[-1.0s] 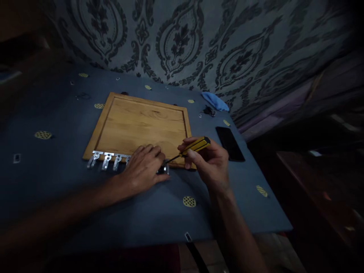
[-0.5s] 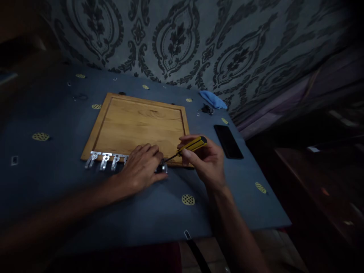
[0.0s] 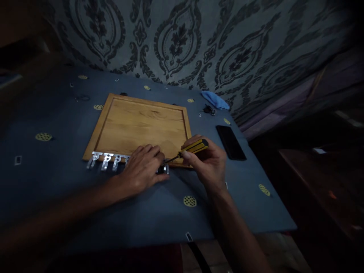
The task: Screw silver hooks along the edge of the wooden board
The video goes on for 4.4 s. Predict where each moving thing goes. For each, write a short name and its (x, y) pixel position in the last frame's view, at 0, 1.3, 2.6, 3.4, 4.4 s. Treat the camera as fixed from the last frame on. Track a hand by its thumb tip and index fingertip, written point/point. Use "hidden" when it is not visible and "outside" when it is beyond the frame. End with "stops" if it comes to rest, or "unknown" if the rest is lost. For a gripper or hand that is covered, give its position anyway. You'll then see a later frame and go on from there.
right hand: (178, 150)/(183, 149) (194, 143)/(190, 141) (182, 147)/(178, 143) (189, 144)/(183, 132) (185, 150)/(180, 136)

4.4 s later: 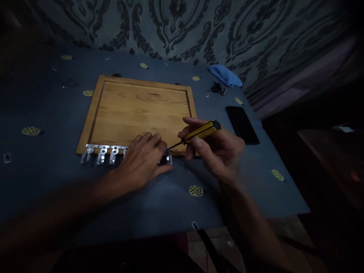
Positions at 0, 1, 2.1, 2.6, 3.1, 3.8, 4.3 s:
yellow and black screwdriver: (195, 134) (194, 134) (197, 138) (197, 139) (196, 138) (195, 136) (195, 143)
right hand: (191, 138)/(184, 121) (187, 135)/(185, 128) (192, 135)/(190, 134) (189, 139)/(186, 134) (189, 140)/(185, 130) (195, 136)/(189, 129) (187, 145)/(188, 134)

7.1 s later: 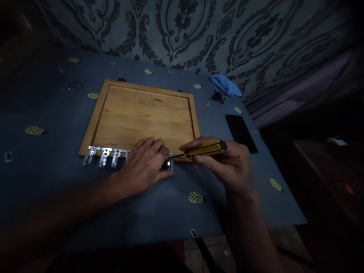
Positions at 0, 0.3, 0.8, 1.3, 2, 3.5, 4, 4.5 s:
yellow and black screwdriver: (198, 151) (196, 149) (203, 145) (199, 145) (199, 149) stops
left hand: (170, 171)/(164, 156) (171, 172)/(164, 156) (170, 172)/(163, 157) (170, 171)/(164, 157) (170, 171)/(164, 156) (170, 171)/(164, 158) (170, 171)/(164, 157) (174, 166)/(171, 144)
right hand: (190, 156)/(187, 149) (181, 149)/(187, 149) (195, 142)/(196, 142) (189, 145)/(189, 146) (192, 152)/(186, 140) (189, 150)/(190, 146) (189, 155)/(194, 126) (188, 154)/(189, 113)

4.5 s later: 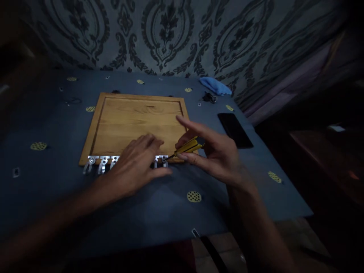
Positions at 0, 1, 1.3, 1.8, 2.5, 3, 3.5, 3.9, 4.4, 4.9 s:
yellow and black screwdriver: (185, 149) (177, 140) (177, 140) (177, 140) (178, 141) (177, 145) (183, 141) (203, 141) (192, 136) (180, 131)
left hand: (169, 167)/(164, 147) (179, 143)/(192, 127) (181, 144)/(186, 135) (184, 146)/(184, 138) (182, 145)/(183, 137) (182, 151)/(177, 141) (183, 146)/(190, 139) (218, 131)/(207, 143) (231, 116)/(221, 141) (167, 67)/(209, 95)
right hand: (176, 154)/(173, 118) (163, 176)/(166, 138) (163, 174)/(164, 141) (163, 174)/(162, 143) (162, 175)/(161, 143) (161, 174)/(161, 142) (161, 175)/(161, 142) (161, 173)/(160, 143) (161, 174)/(161, 152) (163, 178)/(162, 145)

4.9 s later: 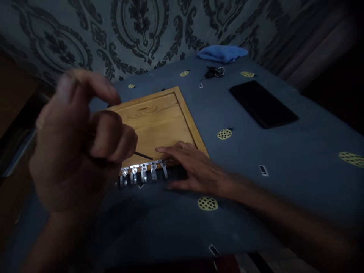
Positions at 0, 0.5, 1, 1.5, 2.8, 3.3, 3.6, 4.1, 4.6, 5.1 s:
yellow and black screwdriver: (121, 149) (159, 154) (182, 149) (179, 151) (173, 149) (161, 153) (161, 152) (149, 157) (137, 160) (131, 160)
left hand: (84, 84)/(110, 106) (137, 98)/(158, 100) (173, 187)/(160, 163) (170, 180)/(162, 165) (169, 179)/(162, 166) (169, 179)/(163, 166) (168, 179)/(163, 167) (169, 179)/(163, 167) (170, 179)/(163, 166) (170, 178)/(165, 165)
right hand: (165, 186)/(155, 151) (153, 159)/(154, 128) (179, 145)/(172, 152) (175, 149)/(168, 155) (170, 146)/(170, 145) (148, 124)/(183, 165) (152, 130)/(178, 166) (147, 142)/(148, 137) (130, 129)/(141, 152) (130, 141)/(128, 159)

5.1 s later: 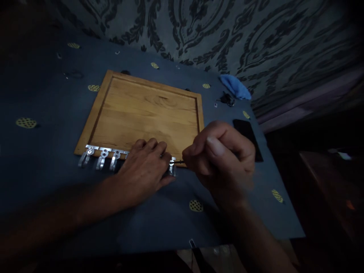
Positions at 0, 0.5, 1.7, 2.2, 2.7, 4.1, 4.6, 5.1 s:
yellow and black screwdriver: (201, 159) (243, 164) (205, 162) (234, 172) (215, 166) (208, 170) (228, 170) (217, 167)
right hand: (206, 136)/(196, 156) (302, 122)/(277, 158) (211, 148)/(192, 163) (288, 137)/(264, 157) (240, 136)/(222, 150) (205, 148)/(181, 144) (270, 131)/(256, 134) (242, 131)/(229, 133)

